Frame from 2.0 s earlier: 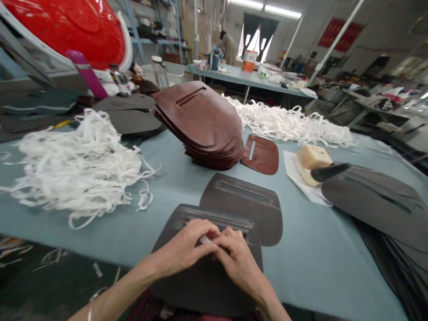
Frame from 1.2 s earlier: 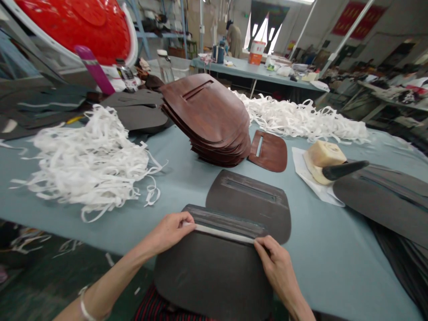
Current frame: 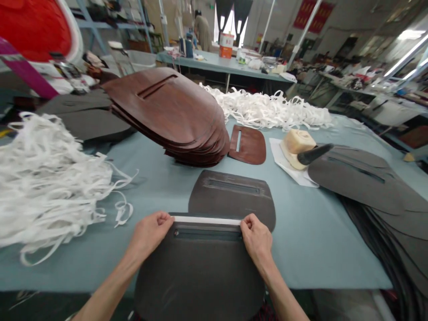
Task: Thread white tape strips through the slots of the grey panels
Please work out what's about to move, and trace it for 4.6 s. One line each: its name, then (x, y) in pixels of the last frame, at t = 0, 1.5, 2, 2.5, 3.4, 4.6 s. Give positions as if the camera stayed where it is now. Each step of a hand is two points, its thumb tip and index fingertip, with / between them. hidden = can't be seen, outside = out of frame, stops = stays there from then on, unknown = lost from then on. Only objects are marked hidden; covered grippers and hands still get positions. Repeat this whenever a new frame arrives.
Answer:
grey slotted panel: (233, 198) (312, 228) (326, 234) stops
right hand: (247, 222)/(245, 227) (316, 216)/(325, 206) (199, 212)/(194, 214) (227, 228)/(224, 227) (251, 218)/(251, 223) (252, 217)/(251, 221)

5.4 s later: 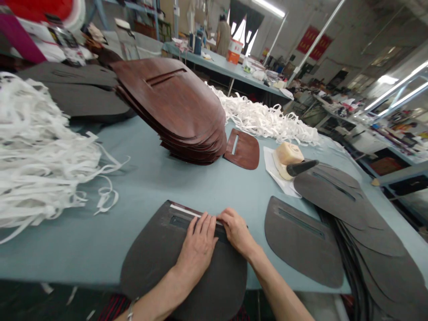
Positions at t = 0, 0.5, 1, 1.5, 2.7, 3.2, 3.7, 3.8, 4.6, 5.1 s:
grey slotted panel: (186, 260) (186, 261) (186, 263) (187, 261) (190, 265) (155, 250) (153, 244) (155, 243) (162, 248) (164, 248)
left hand: (216, 235)/(216, 219) (211, 236)/(220, 221) (220, 236)/(226, 225) (228, 242)/(235, 228) (177, 222)/(189, 209) (185, 221)/(197, 214) (192, 254)/(203, 244) (193, 255)/(204, 245) (207, 241)/(213, 227) (210, 239)/(220, 226)
right hand: (224, 221)/(216, 222) (238, 226)/(235, 228) (240, 230)/(235, 230) (242, 240)/(233, 233) (241, 234)/(238, 231) (228, 233)/(224, 228) (214, 254)/(205, 246) (215, 255)/(206, 248) (224, 238)/(221, 236) (226, 234)/(221, 236)

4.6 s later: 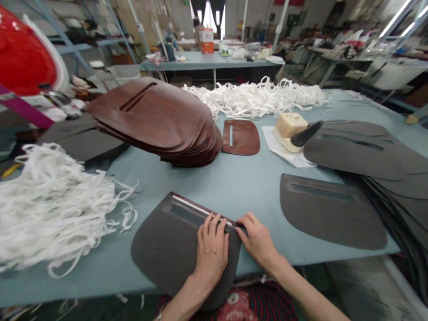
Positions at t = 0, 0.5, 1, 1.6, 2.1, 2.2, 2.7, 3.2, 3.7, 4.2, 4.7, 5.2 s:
grey slotted panel: (186, 250) (188, 249) (189, 250) (193, 255) (198, 248) (196, 248) (194, 244) (196, 251) stops
white tape strip: hidden hidden hidden hidden hidden hidden hidden hidden (179, 205) (194, 216) (198, 201) (192, 238)
white tape strip: hidden hidden hidden hidden hidden hidden hidden hidden (172, 204) (192, 218) (192, 232) (159, 228)
left hand: (224, 234)/(227, 220) (226, 232)/(232, 217) (225, 236)/(235, 221) (167, 223)/(169, 213) (169, 214)/(166, 212) (166, 214)/(165, 211) (170, 214)/(163, 212) (132, 208)/(136, 201) (110, 202)/(120, 192) (182, 214)/(187, 220) (193, 215)/(196, 212) (148, 199)/(152, 204)
right hand: (240, 227)/(237, 226) (240, 223)/(237, 226) (244, 232)/(234, 228) (202, 227)/(194, 225) (200, 234)/(191, 229) (198, 233)/(191, 229) (194, 230)/(189, 229) (138, 190)/(121, 184) (188, 205)/(188, 211) (212, 207)/(212, 211) (200, 212)/(201, 215) (204, 253)/(204, 259)

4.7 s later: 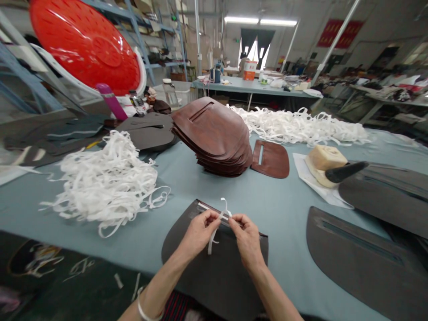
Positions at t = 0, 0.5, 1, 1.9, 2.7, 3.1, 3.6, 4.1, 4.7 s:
white tape strip: (225, 209) (216, 243) (226, 247) (218, 230) (224, 229) (226, 228) (218, 237) stops
white tape strip: (212, 237) (183, 223) (159, 194) stops
left hand: (223, 220)/(223, 218) (188, 194)/(189, 200) (220, 240)/(219, 248) (195, 216)/(194, 219) (196, 219)/(199, 218) (189, 236)/(209, 225) (214, 247)/(229, 235) (194, 218)/(189, 203) (196, 222)/(195, 219)
right hand: (230, 219)/(228, 222) (227, 260)/(226, 267) (230, 252)/(231, 260) (248, 247)/(250, 257) (254, 248)/(253, 255) (256, 248)/(255, 256) (248, 249)/(239, 240) (229, 236)/(225, 234) (226, 231)/(226, 236)

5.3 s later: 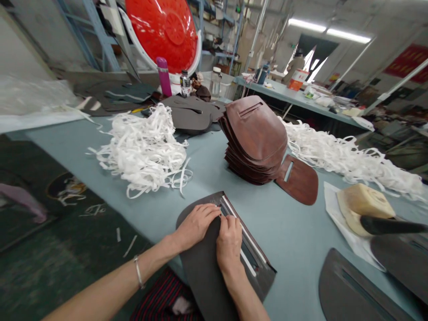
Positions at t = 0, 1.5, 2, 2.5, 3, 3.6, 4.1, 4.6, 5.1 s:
grey slotted panel: (221, 260) (221, 259) (224, 263) (235, 240) (225, 225) stops
white tape strip: (183, 178) (183, 178) (183, 178) (183, 178) (188, 192) (196, 195) (222, 212) (222, 236) (216, 240)
left hand: (211, 221)/(223, 214) (214, 224)/(224, 220) (226, 257)/(228, 227) (197, 203)/(207, 194) (197, 211)/(202, 215) (204, 218)/(206, 209) (205, 205)/(204, 208) (202, 215)/(201, 218) (189, 219)/(189, 222)
right hand: (224, 223)/(220, 218) (257, 290)/(251, 277) (250, 289)/(244, 278) (220, 258)/(216, 251) (203, 217)/(197, 206) (212, 215)/(206, 217) (243, 223)/(242, 226) (247, 255)/(248, 257) (245, 258)/(243, 263)

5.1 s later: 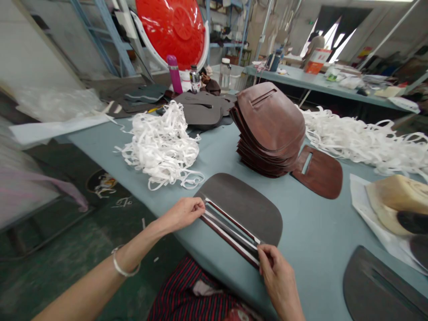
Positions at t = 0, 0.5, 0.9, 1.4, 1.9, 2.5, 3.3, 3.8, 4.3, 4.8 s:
white tape strip: (231, 230) (229, 229) (228, 229) (229, 229) (225, 228) (226, 228) (221, 216) stops
left hand: (205, 209)/(204, 212) (201, 205)/(199, 208) (202, 205)/(200, 207) (202, 206)/(205, 207) (208, 232)/(216, 217) (207, 231)/(215, 217) (212, 220)/(217, 208) (210, 201)/(206, 184) (206, 198)/(203, 184) (204, 211)/(207, 204)
right hand: (261, 249)/(258, 253) (257, 252)/(256, 260) (256, 250)/(257, 261) (257, 251)/(258, 263) (259, 254)/(258, 261) (258, 243)/(264, 249) (233, 231)/(227, 222) (230, 225)/(228, 230) (231, 223)/(233, 224) (222, 212)/(218, 213)

